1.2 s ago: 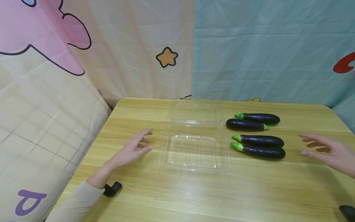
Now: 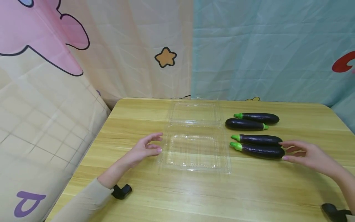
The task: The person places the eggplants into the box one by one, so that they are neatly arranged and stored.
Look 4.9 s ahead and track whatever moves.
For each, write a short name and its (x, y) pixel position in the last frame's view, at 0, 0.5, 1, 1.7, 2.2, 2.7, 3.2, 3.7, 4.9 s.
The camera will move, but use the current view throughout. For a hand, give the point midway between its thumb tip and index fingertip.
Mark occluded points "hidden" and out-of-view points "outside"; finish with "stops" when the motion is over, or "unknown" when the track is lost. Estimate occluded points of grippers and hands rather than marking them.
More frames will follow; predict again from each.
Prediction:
dark purple eggplant with green stem: (259, 151) (259, 151) (259, 151) (259, 151) (260, 148) (259, 146) (259, 144) (258, 141) (236, 134)
right hand: (283, 151) (279, 153) (278, 154) (279, 153) (278, 151) (278, 148) (279, 146) (278, 142) (255, 135)

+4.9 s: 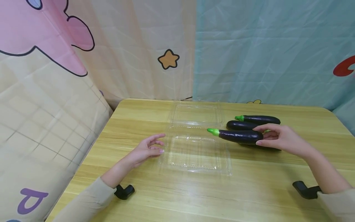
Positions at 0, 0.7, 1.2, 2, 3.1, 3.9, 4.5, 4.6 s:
dark purple eggplant with green stem: (237, 136) (227, 134) (217, 135) (202, 134) (196, 136) (196, 139) stops
right hand: (256, 137) (245, 135) (234, 135) (217, 134) (208, 136) (208, 141) stops

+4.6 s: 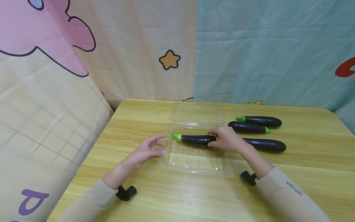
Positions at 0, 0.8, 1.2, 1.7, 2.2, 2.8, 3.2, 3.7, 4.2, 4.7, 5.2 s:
right hand: (207, 141) (215, 133) (226, 130) (240, 131) (256, 135) (268, 136) (276, 136) (282, 138) (283, 141) (281, 143) (278, 143)

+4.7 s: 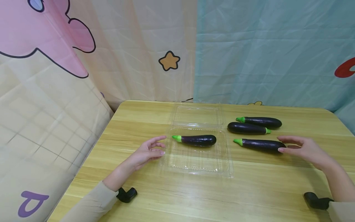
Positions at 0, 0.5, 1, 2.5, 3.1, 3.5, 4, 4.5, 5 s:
dark purple eggplant with green stem: (261, 145) (261, 144) (261, 144) (261, 143) (259, 140) (252, 138) (243, 138) (240, 138) (232, 139)
right hand: (281, 144) (278, 144) (276, 144) (278, 143) (276, 140) (270, 139) (260, 138) (256, 139) (249, 140)

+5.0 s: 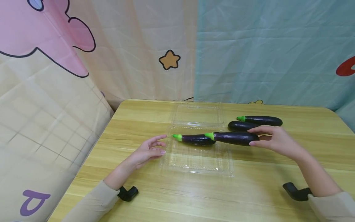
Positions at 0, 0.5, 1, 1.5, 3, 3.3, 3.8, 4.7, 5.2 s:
dark purple eggplant with green stem: (233, 138) (225, 138) (218, 138) (208, 137) (197, 147) (197, 147) stops
right hand: (249, 139) (240, 138) (232, 138) (222, 137) (208, 146) (207, 146) (206, 147) (206, 150) (206, 146)

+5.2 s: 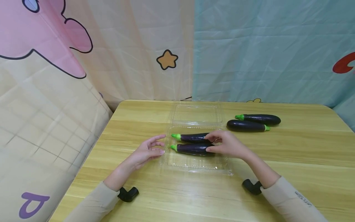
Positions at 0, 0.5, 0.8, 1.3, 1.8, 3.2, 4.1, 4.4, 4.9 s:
right hand: (205, 145) (220, 132) (235, 125) (248, 122) (251, 122) (248, 123) (247, 128) stops

